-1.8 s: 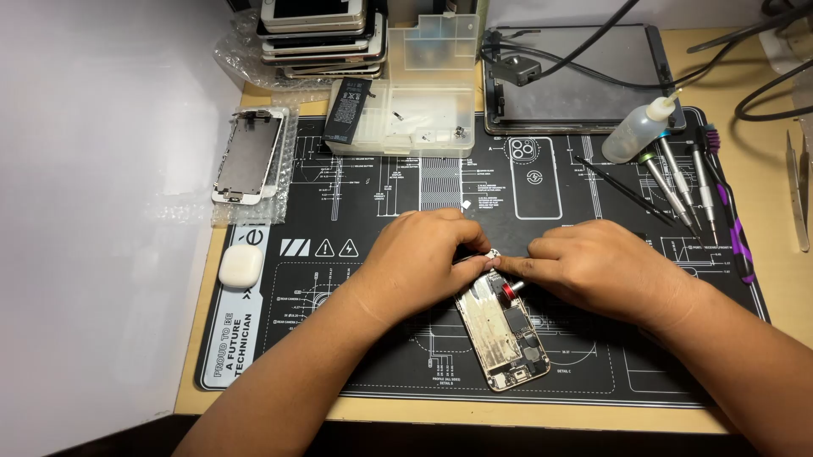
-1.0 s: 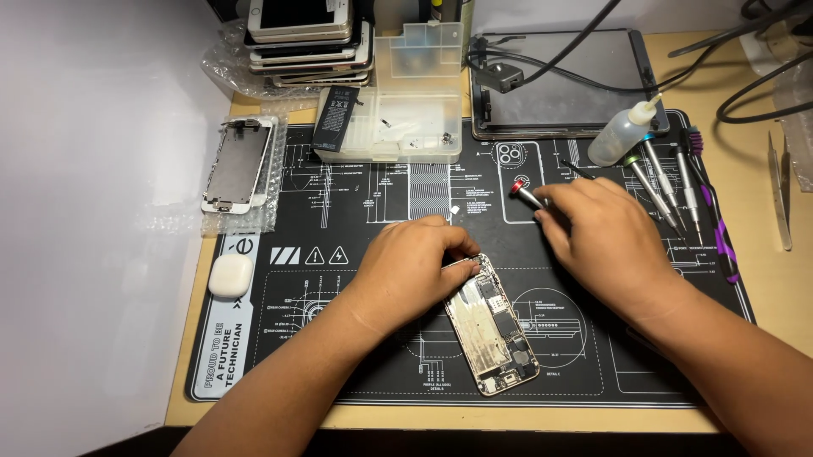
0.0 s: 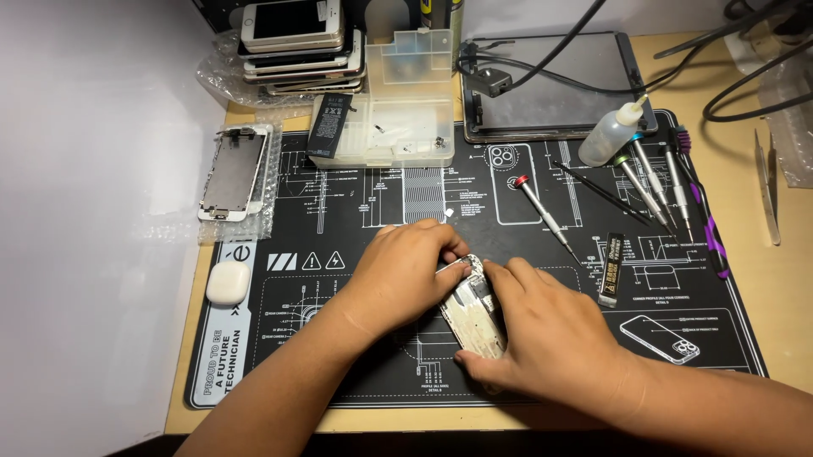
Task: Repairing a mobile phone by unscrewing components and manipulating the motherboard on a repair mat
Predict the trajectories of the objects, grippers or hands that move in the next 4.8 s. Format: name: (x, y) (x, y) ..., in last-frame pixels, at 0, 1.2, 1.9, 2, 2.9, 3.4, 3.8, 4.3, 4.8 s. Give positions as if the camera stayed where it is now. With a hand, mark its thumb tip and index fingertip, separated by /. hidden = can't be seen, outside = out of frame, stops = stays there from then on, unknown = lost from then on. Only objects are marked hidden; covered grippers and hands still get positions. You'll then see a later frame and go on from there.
opened phone housing with motherboard: (478, 322) (497, 311) (492, 307) stops
left hand: (466, 267)/(461, 258) (495, 253)/(505, 245) (483, 240)/(494, 228) (482, 238)/(493, 227) (486, 240)/(497, 229) (489, 244)/(501, 233) (492, 246)/(504, 235) (483, 243)/(500, 233) (484, 248)/(501, 240)
right hand: (462, 363)/(487, 267) (508, 252)/(494, 259) (508, 243)/(489, 256) (511, 240)/(487, 252) (505, 246)/(487, 255) (507, 246)/(495, 258) (506, 247)/(500, 262) (512, 244)/(492, 250) (505, 251)/(488, 255)

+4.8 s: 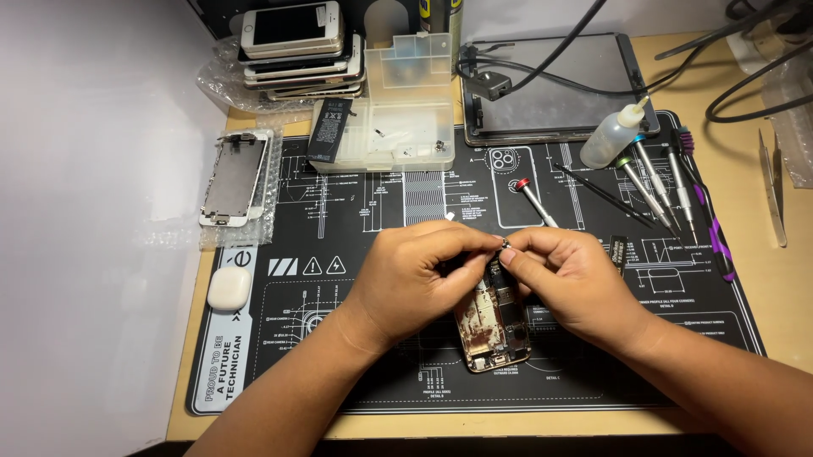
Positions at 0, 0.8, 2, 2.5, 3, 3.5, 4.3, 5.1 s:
opened phone housing with motherboard: (490, 311) (488, 311) (503, 323) (505, 319) (490, 307) (479, 314) (489, 299) (490, 299)
left hand: (482, 253)/(499, 246) (484, 249)/(497, 242) (492, 258)/(504, 243) (495, 261)/(510, 255) (488, 248)/(491, 237) (491, 258)/(496, 244) (467, 251)/(469, 245) (424, 227)/(428, 229)
right hand: (504, 255)/(487, 260) (503, 252)/(486, 258) (510, 261)/(505, 270) (506, 258)/(500, 264) (504, 258)/(485, 253) (499, 272)/(480, 268) (499, 270)/(471, 260) (476, 331)/(467, 249)

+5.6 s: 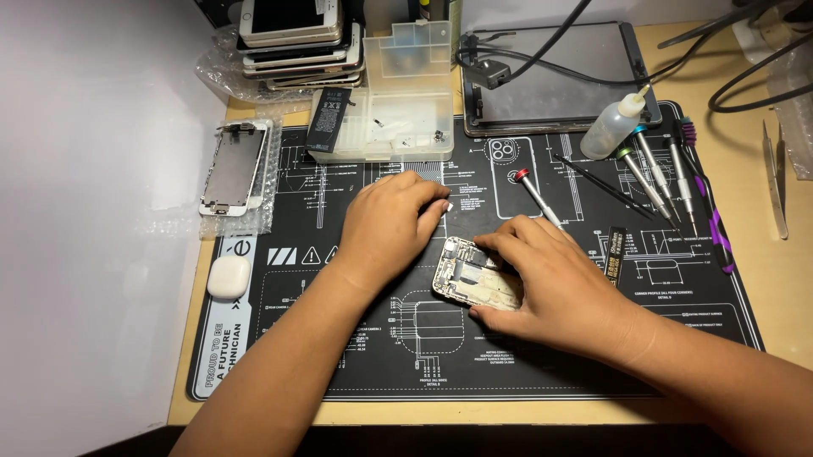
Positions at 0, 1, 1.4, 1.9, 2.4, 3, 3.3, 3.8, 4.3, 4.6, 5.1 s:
opened phone housing with motherboard: (490, 282) (496, 263) (494, 262) (494, 263) (494, 263) (497, 287) (503, 295) (504, 295) (503, 297) (507, 298) (508, 301)
tiny silver metal bracket: (448, 207) (453, 222) (456, 221) hidden hidden hidden hidden hidden hidden hidden hidden
left hand: (444, 204)/(444, 195) (450, 223)/(448, 227) (454, 222)/(452, 224) (454, 233)/(452, 234) (460, 225)/(447, 225) (474, 232)/(471, 228) (476, 238)/(480, 227) (474, 240)/(475, 233) (480, 241)/(476, 240) (480, 243)/(473, 239) (473, 244)/(466, 240)
right hand: (474, 314)/(476, 244) (485, 297)/(486, 219) (484, 293)/(487, 215) (482, 295)/(484, 219) (484, 294)/(487, 216) (500, 243)/(486, 225) (495, 245)/(494, 239) (497, 241)/(493, 241) (496, 246)/(491, 247) (495, 246)/(490, 246) (491, 246)/(484, 245)

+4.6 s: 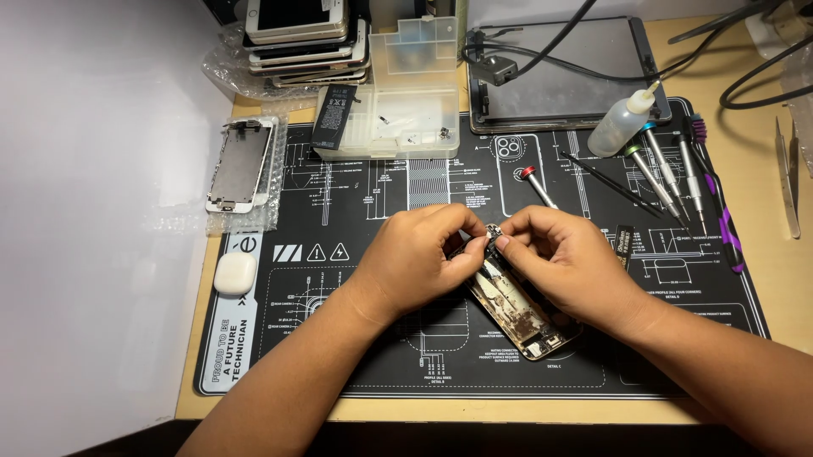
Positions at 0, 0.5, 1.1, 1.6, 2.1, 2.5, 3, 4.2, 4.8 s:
opened phone housing with motherboard: (512, 297) (514, 300) (508, 299) (503, 299) (499, 303) (497, 300) (494, 301) (465, 293) (467, 292)
red-capped silver screwdriver: (547, 199) (547, 199) (547, 199) (547, 199) (547, 199) (547, 199) (547, 199) (582, 169) (512, 140)
left hand: (486, 241)/(479, 238) (479, 242)/(472, 238) (478, 246)/(474, 237) (483, 247)/(479, 232) (479, 249)/(479, 239) (478, 239)/(483, 227) (473, 244)/(476, 231) (420, 246)/(422, 239) (422, 251)/(425, 243)
right hand: (501, 244)/(496, 245) (497, 245)/(489, 244) (498, 245)/(491, 246) (492, 244)/(484, 243) (490, 262)/(480, 256) (494, 247)/(481, 242) (493, 249)/(480, 246) (565, 182)/(591, 131) (505, 151)/(553, 83)

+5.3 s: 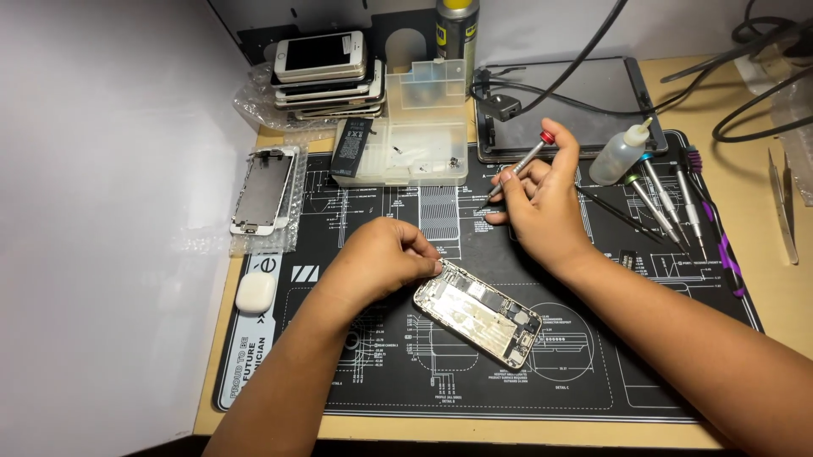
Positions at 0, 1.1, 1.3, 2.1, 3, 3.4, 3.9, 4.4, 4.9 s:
red-capped silver screwdriver: (513, 174) (512, 175) (510, 177) (511, 176) (463, 232) (457, 235) (448, 243) stops
right hand: (508, 176)/(548, 125) (503, 176)/(543, 128) (502, 177)/(541, 128) (501, 176)/(542, 128) (454, 242)/(468, 184) (448, 242)/(458, 187) (448, 253)/(444, 207) (441, 249)/(430, 208) (438, 247)/(436, 204)

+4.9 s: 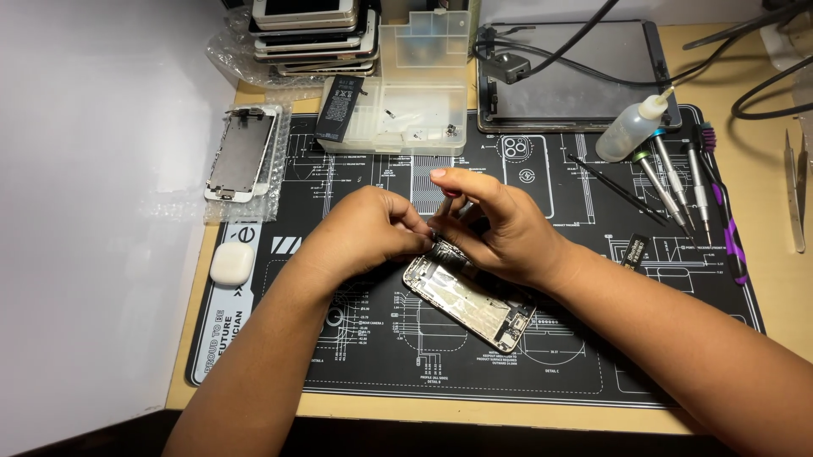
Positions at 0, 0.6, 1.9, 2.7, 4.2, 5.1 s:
opened phone housing with motherboard: (469, 297) (467, 296) (468, 295) (468, 293) (449, 297) (447, 298)
red-capped silver screwdriver: (443, 212) (443, 214) (443, 212) (520, 172) (564, 159) (533, 331)
left hand: (428, 244)/(422, 238) (424, 244)/(422, 240) (422, 246)/(421, 242) (426, 220)/(437, 215) (479, 294)/(474, 289) (477, 289)/(466, 281)
right hand: (431, 220)/(430, 172) (438, 219)/(436, 171) (437, 221)/(430, 171) (511, 178)/(565, 123) (543, 167)/(620, 106) (522, 319)/(520, 301)

